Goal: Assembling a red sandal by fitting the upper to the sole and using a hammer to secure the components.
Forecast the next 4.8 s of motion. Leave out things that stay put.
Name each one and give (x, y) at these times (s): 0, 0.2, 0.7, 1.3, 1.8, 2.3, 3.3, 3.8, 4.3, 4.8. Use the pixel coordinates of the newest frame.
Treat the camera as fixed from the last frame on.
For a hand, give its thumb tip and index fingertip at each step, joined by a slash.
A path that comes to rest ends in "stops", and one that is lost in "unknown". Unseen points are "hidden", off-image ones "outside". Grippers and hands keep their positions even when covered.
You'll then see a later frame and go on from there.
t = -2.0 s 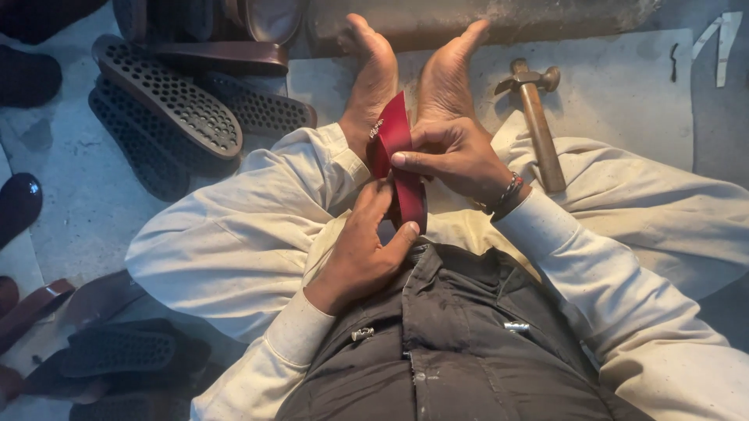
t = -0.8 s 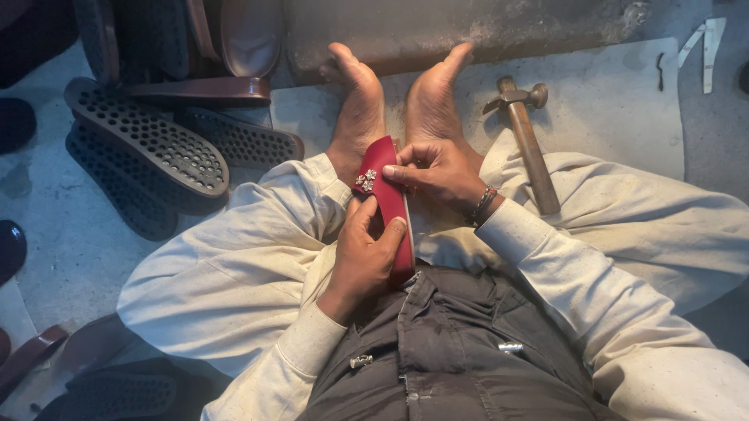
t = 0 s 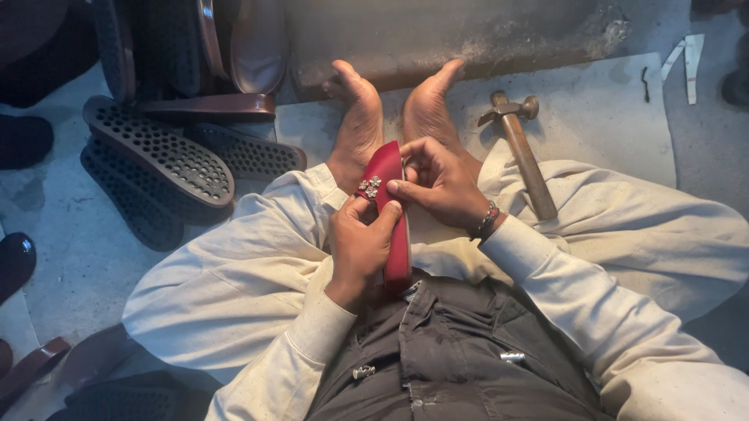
red sandal with jeweled ornament: (390, 210) (390, 191) (387, 195) (394, 198) (394, 187) (391, 189) (406, 219) (397, 214) (403, 206) (406, 204)
left hand: (394, 207)/(391, 212) (397, 208)/(394, 206) (398, 213)/(387, 224) (393, 152)/(385, 164) (396, 147)/(388, 162) (391, 156)/(382, 169) (429, 293)/(371, 209) (420, 274)/(385, 210) (413, 255)/(390, 211) (399, 227)/(390, 203)
right hand: (391, 185)/(397, 153) (390, 191)/(400, 129) (395, 196)/(397, 148) (399, 185)/(397, 147) (396, 164)/(392, 139) (398, 161)/(395, 148) (414, 230)/(434, 217) (409, 246)/(415, 256) (414, 210)/(424, 215) (413, 207)/(425, 214)

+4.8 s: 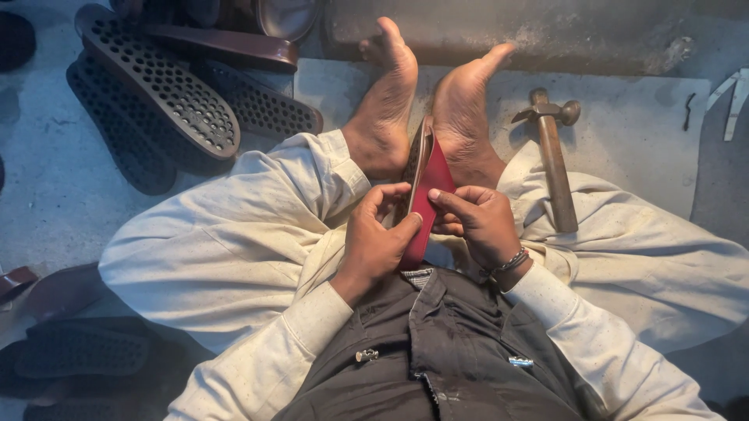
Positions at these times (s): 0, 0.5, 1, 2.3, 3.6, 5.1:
red sandal with jeweled ornament: (426, 193) (425, 194) (430, 196) (443, 183) (465, 236) (383, 173)
wooden-handled hammer: (551, 152) (551, 152) (551, 152) (551, 152) (551, 152) (362, 242)
left hand: (416, 216)/(409, 189) (418, 190)/(418, 151) (424, 187)/(431, 138) (458, 148)/(452, 129) (482, 218)/(471, 207) (380, 237)/(390, 218)
right hand: (431, 197)/(442, 207) (428, 180)/(447, 206) (463, 141)/(460, 134) (468, 139)/(473, 126) (489, 211)/(538, 197) (394, 207)/(381, 224)

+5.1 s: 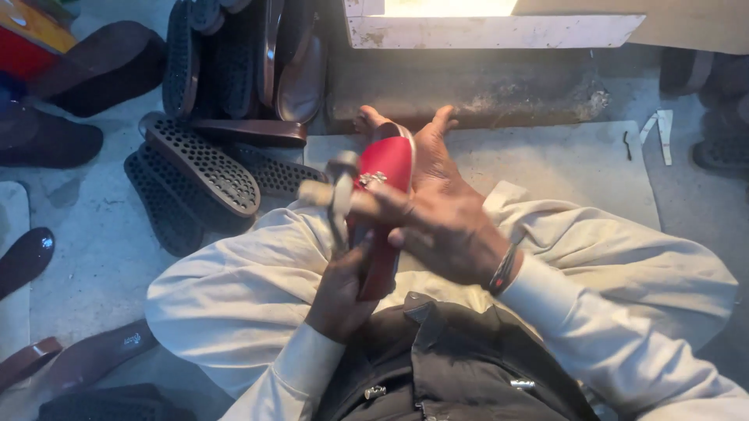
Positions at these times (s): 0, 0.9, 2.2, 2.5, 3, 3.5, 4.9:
red sandal with jeweled ornament: (380, 199) (355, 202) (355, 279) (343, 281) (325, 284) (336, 287) (384, 294)
wooden-handled hammer: (365, 205) (347, 249) (338, 315) (318, 296) (343, 345) (380, 321) (440, 173)
left hand: (383, 252)/(390, 237) (376, 253)/(366, 248) (332, 200)/(344, 184) (309, 228)/(319, 216) (291, 235)/(300, 223) (293, 221)/(304, 212) (387, 201)/(385, 183)
right hand: (390, 212)/(376, 182) (377, 265)/(360, 222) (377, 310)/(352, 259) (366, 351)/(334, 268) (401, 357)/(368, 321) (419, 324)/(396, 318) (408, 184)/(413, 186)

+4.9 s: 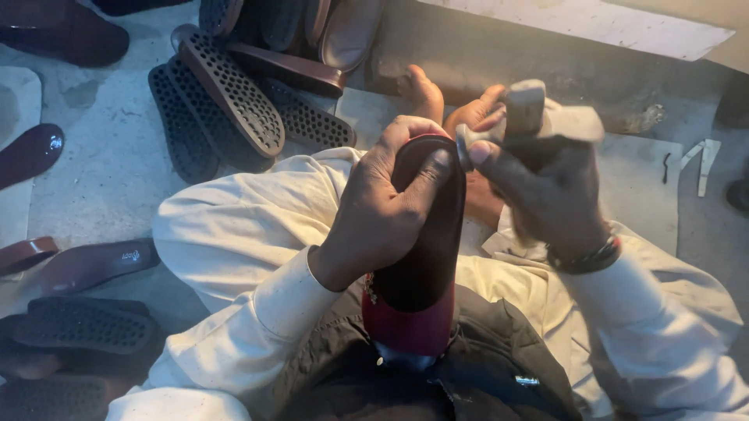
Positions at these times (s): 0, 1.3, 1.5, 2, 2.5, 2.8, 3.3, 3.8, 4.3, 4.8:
red sandal with jeweled ornament: (419, 251) (360, 117) (370, 102) (401, 115) (371, 131) (367, 75) outside hidden hidden hidden
wooden-handled hammer: (532, 129) (491, 217) (483, 215) (492, 157) (531, 157) (537, 153) stops
left hand: (445, 156)/(445, 139) (394, 125)/(383, 133) (413, 125)/(385, 139) (431, 146)/(410, 150) (396, 144)/(399, 151) (357, 139)/(382, 147) (385, 152)/(367, 163) (387, 149)/(370, 145) (447, 112)/(397, 102) (448, 109)/(398, 101)
right hand: (469, 144)/(472, 148) (450, 206)/(465, 212) (442, 202)/(457, 200) (470, 149)/(475, 138) (524, 166)/(531, 151) (387, 178)/(384, 153) outside (449, 89)/(445, 93) outside outside

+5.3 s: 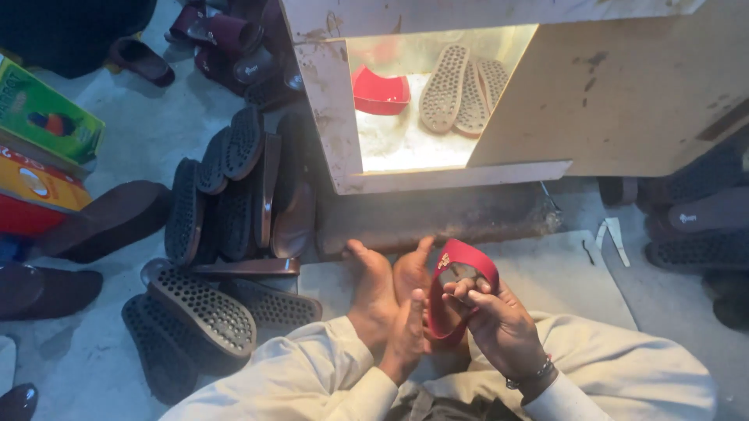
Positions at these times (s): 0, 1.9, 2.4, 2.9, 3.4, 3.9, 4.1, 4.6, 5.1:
red sandal upper strap: (461, 284) hidden hidden (503, 280) (510, 275) (522, 274) (516, 238) (411, 274) (409, 291)
brown perforated sole: (494, 82) (494, 82) (510, 82) (493, 85) (400, 212) (414, 277) (416, 297) (415, 303) (414, 309)
left hand: (386, 276)/(421, 286) (508, 108)/(494, 108) (491, 90)/(490, 99) (488, 98)/(473, 98) (387, 203)/(407, 206) (425, 295)/(417, 276) (431, 307)/(421, 289) (410, 281)/(417, 257) (416, 310)/(415, 277)

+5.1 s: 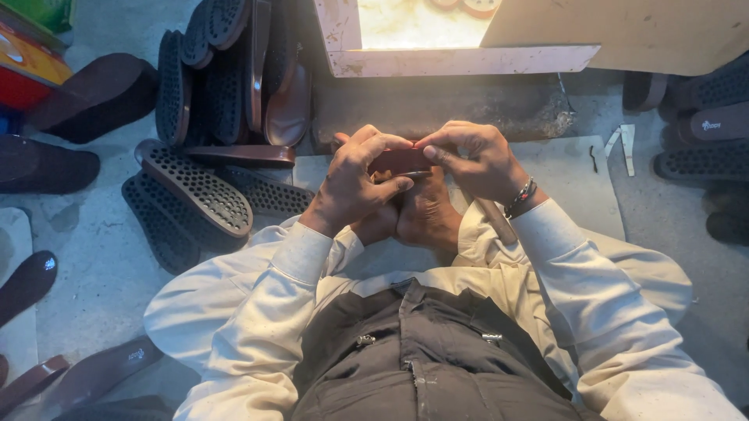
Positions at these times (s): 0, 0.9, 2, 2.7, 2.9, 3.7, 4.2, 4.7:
red sandal upper strap: (404, 158) (401, 156) (400, 158) (400, 155) (405, 157) (419, 218) (406, 237) (409, 228)
brown perforated sole: (407, 174) (407, 171) hidden hidden hidden (404, 227) (395, 257) (399, 249)
left hand: (409, 181)/(411, 144) (411, 169)/(410, 144) (406, 170)/(414, 150) (408, 173)/(410, 148) (414, 179)/(416, 152) (422, 277)/(411, 239) (415, 296)/(398, 247) (414, 297)/(397, 246)
right hand: (426, 149)/(419, 147) (422, 154)/(417, 148) (413, 167)/(409, 152) (412, 157)/(412, 144) (409, 157)/(411, 157) (424, 223)/(423, 225) (403, 258)/(403, 245) (408, 221)/(411, 219)

